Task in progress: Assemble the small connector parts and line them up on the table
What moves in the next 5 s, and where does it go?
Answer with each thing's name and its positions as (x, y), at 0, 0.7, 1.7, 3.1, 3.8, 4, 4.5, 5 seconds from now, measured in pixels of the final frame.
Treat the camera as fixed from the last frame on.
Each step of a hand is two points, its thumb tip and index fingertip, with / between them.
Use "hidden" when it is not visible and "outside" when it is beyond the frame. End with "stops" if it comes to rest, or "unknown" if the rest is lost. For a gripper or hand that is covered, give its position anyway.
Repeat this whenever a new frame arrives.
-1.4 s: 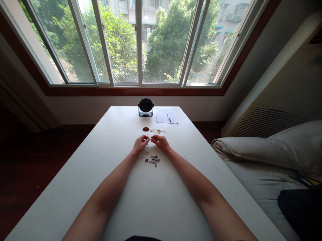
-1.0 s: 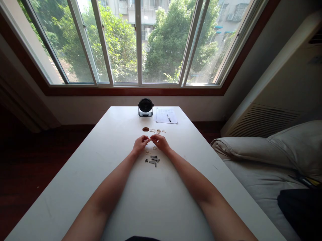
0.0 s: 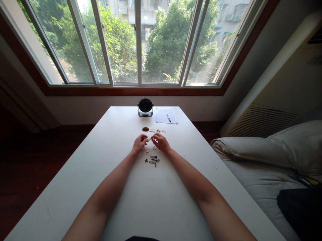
small beige connector strip: (149, 139) (158, 133) (162, 132) stops
right hand: (153, 140)/(151, 140) (160, 135)/(159, 135) (165, 134)/(164, 134) stops

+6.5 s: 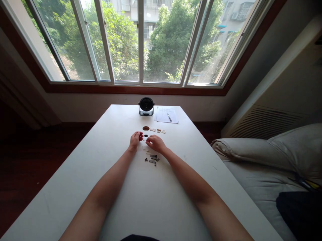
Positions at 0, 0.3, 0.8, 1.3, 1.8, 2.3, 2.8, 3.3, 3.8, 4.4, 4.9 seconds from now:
small cream connector piece: (144, 148) (143, 147) (146, 140) (150, 138) stops
left hand: (140, 132)/(143, 134) (139, 132)/(142, 133) (142, 134)/(144, 135) (150, 140)/(149, 138) (149, 138)/(149, 138) stops
right hand: (147, 143)/(147, 143) (145, 148)/(143, 147) (148, 142)/(148, 142) (152, 136)/(152, 136) stops

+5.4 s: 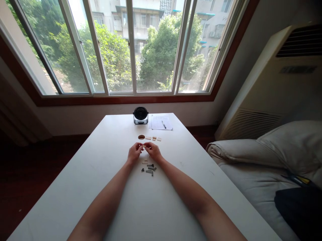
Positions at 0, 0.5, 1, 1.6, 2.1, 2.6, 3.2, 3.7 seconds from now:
small cream connector piece: (143, 146) (143, 145) (141, 146) (160, 140) stops
right hand: (145, 147)/(143, 145) (144, 146)/(144, 147) (144, 149)/(142, 148) (160, 140)/(159, 139) (164, 142)/(162, 142) stops

